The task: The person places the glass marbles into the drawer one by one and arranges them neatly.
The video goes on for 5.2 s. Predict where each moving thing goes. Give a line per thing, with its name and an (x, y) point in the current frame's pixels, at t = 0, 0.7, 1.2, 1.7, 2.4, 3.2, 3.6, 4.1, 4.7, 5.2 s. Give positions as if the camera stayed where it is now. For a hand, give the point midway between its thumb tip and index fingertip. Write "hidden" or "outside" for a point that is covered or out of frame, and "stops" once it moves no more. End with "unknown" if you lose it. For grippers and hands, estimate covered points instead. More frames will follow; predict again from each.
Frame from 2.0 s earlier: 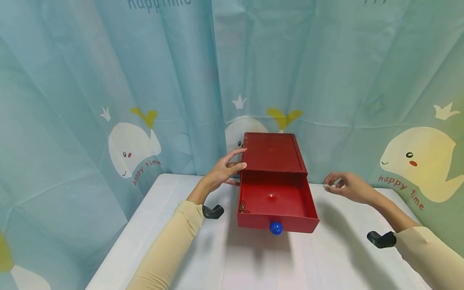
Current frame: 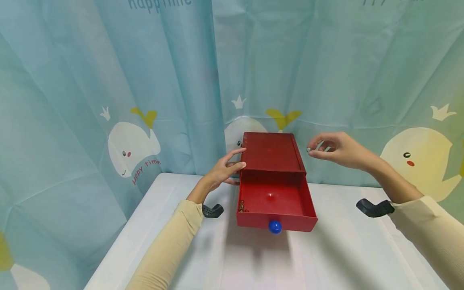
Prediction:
small glass marble: (308, 150) (296, 153) (289, 156) (276, 165) (270, 173) (268, 182) hidden hidden hidden hidden
right hand: (311, 155) (298, 158) (290, 160) (278, 169) (272, 177) (270, 178) (269, 175) (272, 176) (285, 180) (293, 186)

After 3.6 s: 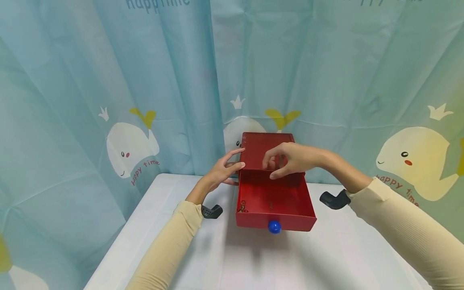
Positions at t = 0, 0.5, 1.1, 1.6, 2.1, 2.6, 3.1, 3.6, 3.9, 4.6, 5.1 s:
right hand: (268, 175) (271, 176) (284, 180) (292, 186) (297, 189) (302, 205) (301, 226) (288, 245) (280, 241) (272, 233) (270, 231)

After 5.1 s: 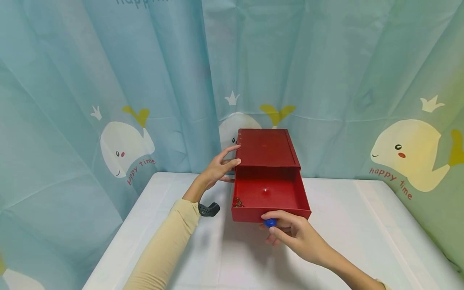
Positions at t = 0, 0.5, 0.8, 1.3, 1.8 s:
red drawer with blue knob: (270, 198) (269, 193) (269, 189) (268, 182) (268, 178)
right hand: (266, 227) (266, 218) (266, 211) (265, 198) (264, 188)

